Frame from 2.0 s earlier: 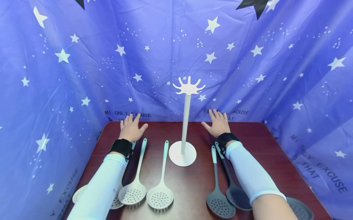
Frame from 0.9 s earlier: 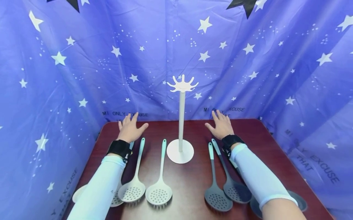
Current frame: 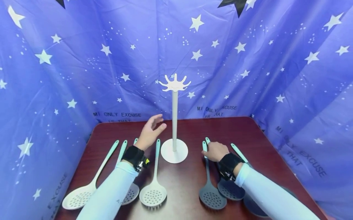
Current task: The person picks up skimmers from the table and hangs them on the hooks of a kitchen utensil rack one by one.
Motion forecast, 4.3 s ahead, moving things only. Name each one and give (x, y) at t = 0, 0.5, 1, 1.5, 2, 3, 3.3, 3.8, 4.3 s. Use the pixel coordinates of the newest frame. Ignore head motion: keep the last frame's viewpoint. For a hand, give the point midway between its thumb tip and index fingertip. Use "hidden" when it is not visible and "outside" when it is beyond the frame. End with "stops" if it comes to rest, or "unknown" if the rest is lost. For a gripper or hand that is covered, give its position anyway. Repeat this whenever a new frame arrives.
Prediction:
dark gray skimmer with mint handle: (208, 176) (208, 176) (209, 176) (206, 170) (201, 155) (209, 132) (209, 129) (201, 127) (198, 126)
left hand: (165, 120) (179, 127) (179, 129) (181, 129) stops
right hand: (209, 153) (211, 163) (211, 165) (206, 158) (201, 145) (209, 124) (208, 122) (202, 121) (198, 119)

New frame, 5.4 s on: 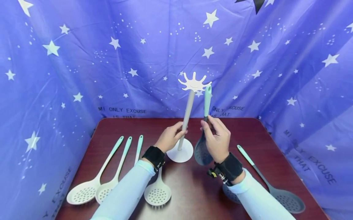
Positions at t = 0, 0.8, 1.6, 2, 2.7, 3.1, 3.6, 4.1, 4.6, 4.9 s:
dark gray skimmer with mint handle: (205, 126) (204, 128) (204, 126) (201, 125) (193, 122) stops
right hand: (206, 119) (205, 120) (206, 123) (205, 124) (212, 125) (214, 128) (220, 139) (223, 155) (224, 163) (224, 163)

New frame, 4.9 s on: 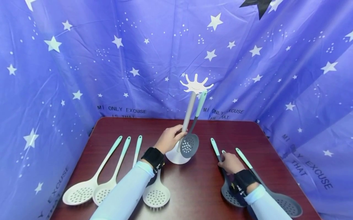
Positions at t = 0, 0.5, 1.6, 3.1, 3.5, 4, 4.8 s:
dark gray skimmer with mint handle: (224, 171) (219, 163) (220, 132) (213, 122) (212, 123) (210, 121) (200, 121)
right hand: (223, 165) (218, 156) (220, 125) (215, 117) (214, 119) (212, 118) (222, 133)

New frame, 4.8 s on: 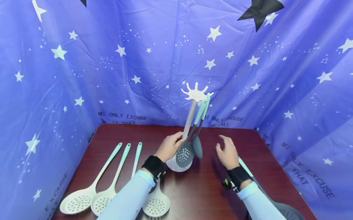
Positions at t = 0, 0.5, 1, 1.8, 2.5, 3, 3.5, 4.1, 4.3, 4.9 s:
dark gray skimmer with mint handle: (263, 190) (263, 190) (263, 190) (263, 184) (254, 156) (234, 130) (217, 117) (214, 116) (213, 117) (206, 121)
right hand: (222, 139) (238, 153) (254, 175) (260, 174) (253, 141) (235, 121) (219, 109) (214, 109) (213, 110) (208, 117)

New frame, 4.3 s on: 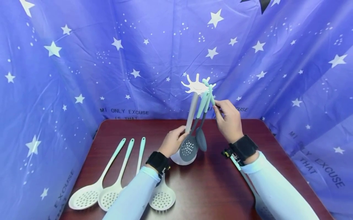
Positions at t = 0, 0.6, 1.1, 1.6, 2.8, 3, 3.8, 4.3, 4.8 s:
dark gray skimmer with mint handle: (216, 111) (209, 114) (204, 120) stops
dark gray skimmer with mint handle: (249, 185) (249, 185) (249, 185) (249, 185) (251, 184) (251, 181) (237, 143) (217, 114) (208, 106)
right hand: (216, 103) (211, 110) (221, 123) (238, 159) (247, 176) (247, 173) (235, 138) (216, 110) (206, 104)

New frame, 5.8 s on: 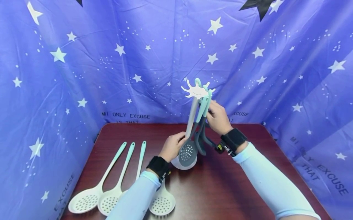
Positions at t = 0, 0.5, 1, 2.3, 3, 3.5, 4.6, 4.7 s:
dark gray skimmer with mint handle: (203, 111) (202, 112) (193, 112) stops
white skimmer with mint handle: (103, 179) (103, 179) (103, 179) (103, 179) (100, 172) (103, 166) (125, 136) (129, 133)
left hand: (191, 137) (192, 138) (193, 138) (144, 139) (114, 158) (114, 154) (135, 121) (138, 119)
right hand: (203, 106) (202, 110) (207, 117) (191, 129) stops

